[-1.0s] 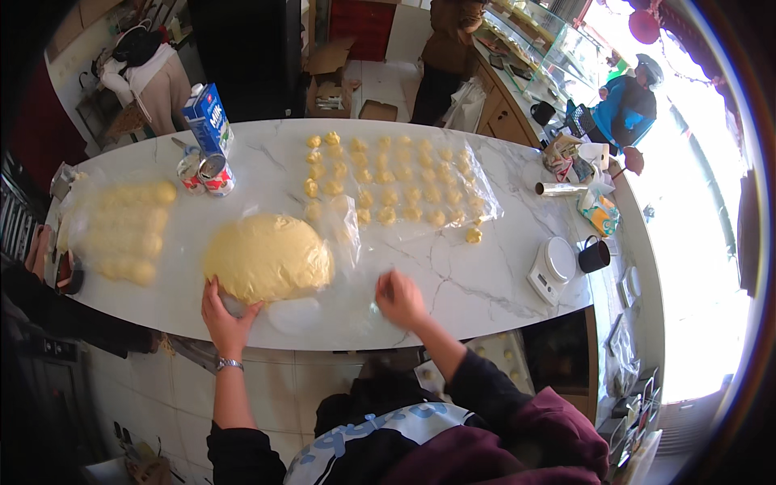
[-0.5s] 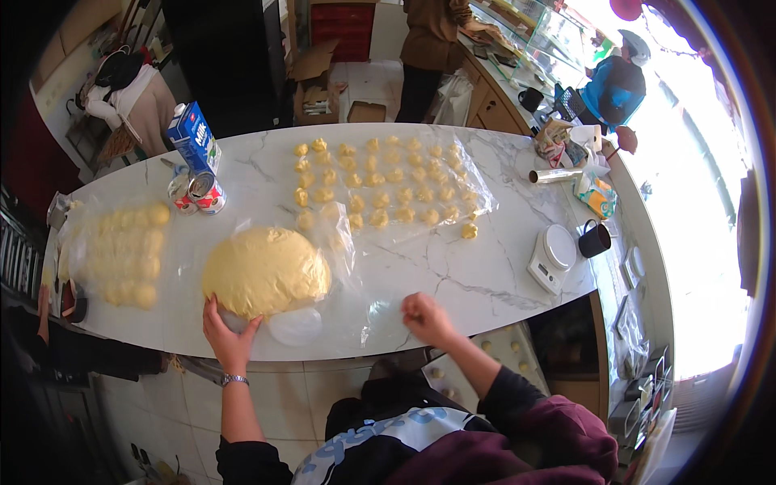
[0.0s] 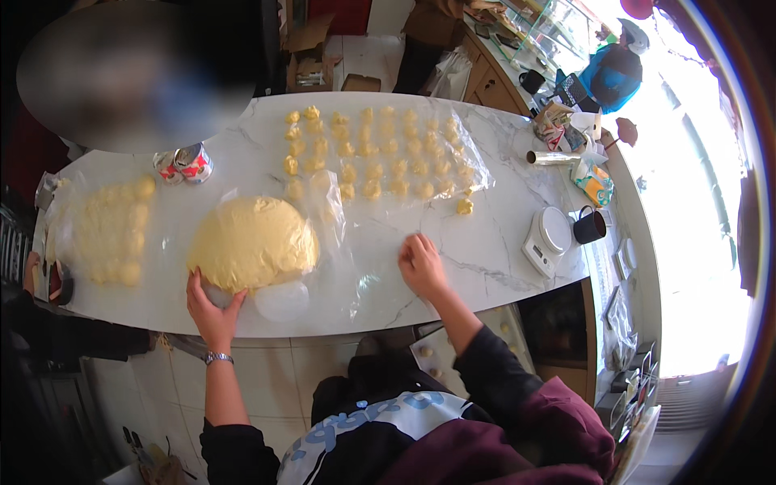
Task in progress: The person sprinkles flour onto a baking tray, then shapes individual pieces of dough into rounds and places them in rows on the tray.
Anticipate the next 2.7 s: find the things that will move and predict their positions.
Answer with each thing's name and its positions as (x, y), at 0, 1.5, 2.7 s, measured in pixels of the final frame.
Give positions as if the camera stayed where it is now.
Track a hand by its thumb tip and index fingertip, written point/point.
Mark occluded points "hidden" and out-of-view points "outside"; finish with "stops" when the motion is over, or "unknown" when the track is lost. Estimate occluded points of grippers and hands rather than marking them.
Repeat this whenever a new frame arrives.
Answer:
small round dough ball: (409, 259) (506, 372) hidden
small yellow dough piece: (464, 207) (464, 207) (426, 263)
left hand: (241, 292)/(197, 268) (205, 279)/(177, 263) (238, 293)/(196, 271)
right hand: (401, 262)/(404, 257) (499, 365)/(507, 364) (415, 267)/(414, 257)

